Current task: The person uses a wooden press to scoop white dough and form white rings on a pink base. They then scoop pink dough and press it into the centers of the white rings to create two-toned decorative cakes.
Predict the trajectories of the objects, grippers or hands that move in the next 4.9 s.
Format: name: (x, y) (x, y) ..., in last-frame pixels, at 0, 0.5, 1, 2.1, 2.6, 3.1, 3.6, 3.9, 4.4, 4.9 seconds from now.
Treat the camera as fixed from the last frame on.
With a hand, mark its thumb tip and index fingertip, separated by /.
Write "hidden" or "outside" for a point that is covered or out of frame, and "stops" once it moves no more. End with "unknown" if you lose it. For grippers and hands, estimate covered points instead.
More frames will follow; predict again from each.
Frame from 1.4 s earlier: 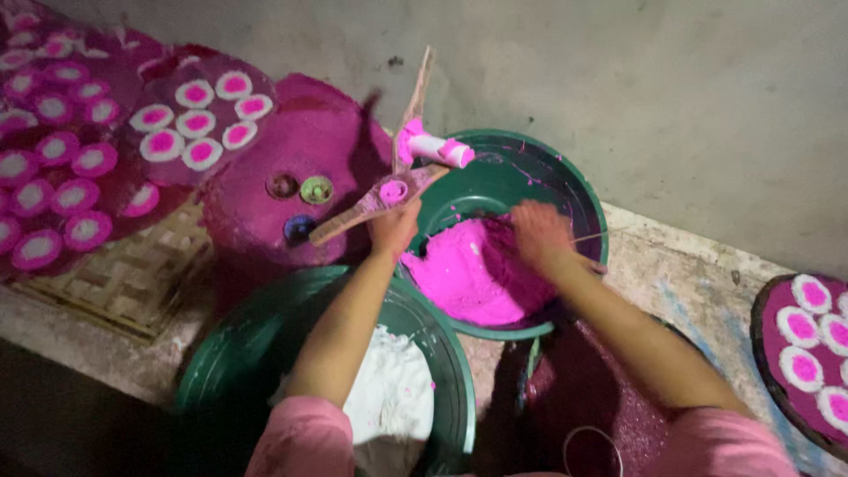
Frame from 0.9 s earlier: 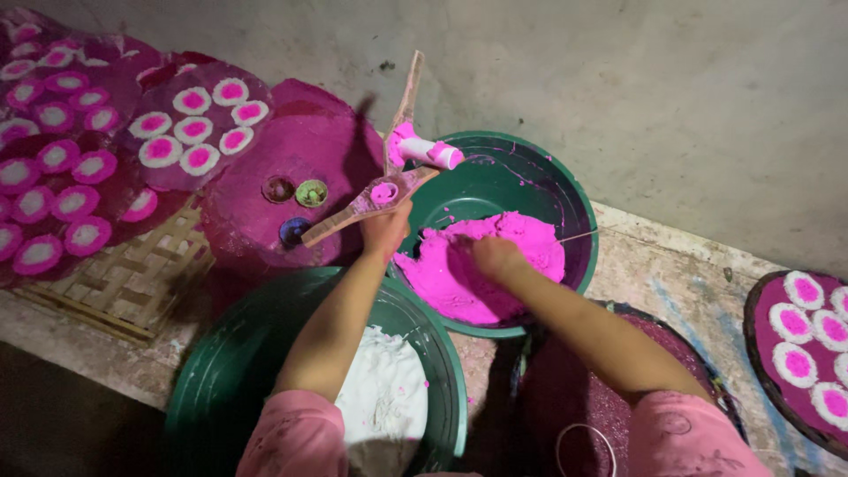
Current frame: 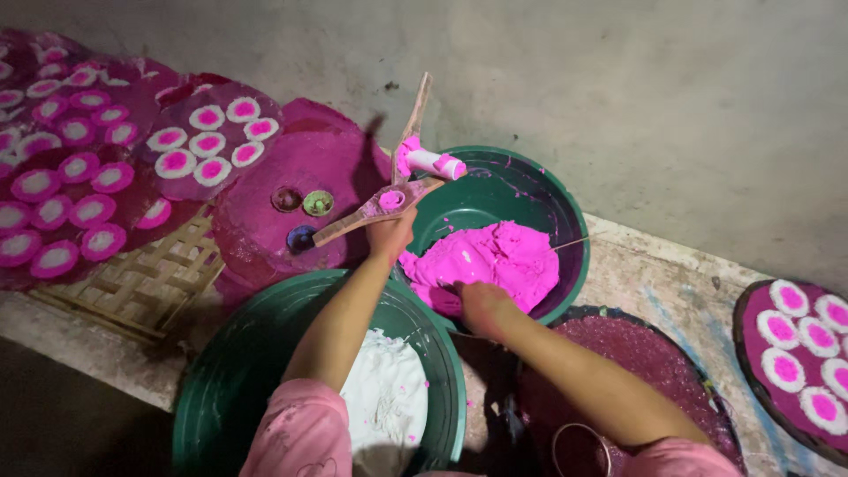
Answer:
wooden dough press with white plunger: (395, 193) (416, 230) (464, 284) (451, 246) (454, 247) (453, 228) (468, 214) (464, 220) (449, 210) (458, 197)
small wooden spatula with pink dough: (450, 288) (535, 264) hidden (511, 250) (507, 252) (533, 239) (553, 214) (536, 231) (552, 237) (521, 241)
left hand: (420, 192)/(414, 195) (441, 243)/(426, 220) (481, 297)/(474, 266) (471, 257)/(466, 218) (465, 246)/(464, 213) (469, 236)/(464, 198) (487, 220)/(478, 178) (487, 230)/(488, 200) (475, 226)/(464, 198) (475, 211)/(468, 177)
right hand: (462, 305)/(453, 286) (561, 279)/(539, 271) (528, 315)/(510, 290) (560, 262)/(537, 252) (553, 262)/(540, 248) (578, 250)/(567, 247) (593, 227)/(580, 218) (583, 244)/(566, 237) (579, 267)/(574, 251) (533, 270)/(525, 241)

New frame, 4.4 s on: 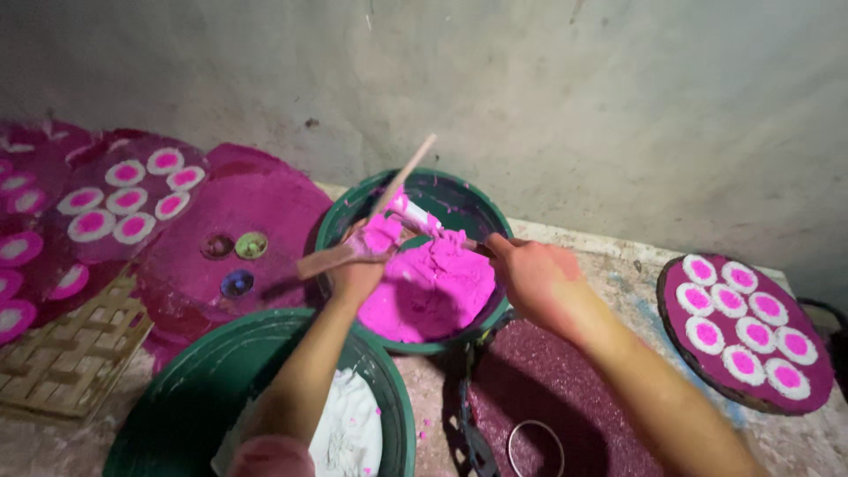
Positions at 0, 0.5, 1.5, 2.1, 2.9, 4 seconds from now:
wooden dough press with white plunger: (376, 235) (381, 220) (473, 434) outside (672, 474) (635, 475)
small wooden spatula with pink dough: (474, 246) (451, 254) (423, 270) stops
left hand: (403, 245)/(390, 221) (399, 231)/(388, 201) (489, 470)/(484, 422) outside (531, 442)/(517, 410) (542, 415)/(560, 394)
right hand: (497, 270)/(493, 256) (462, 280)/(451, 254) (603, 434)/(571, 324) outside outside outside

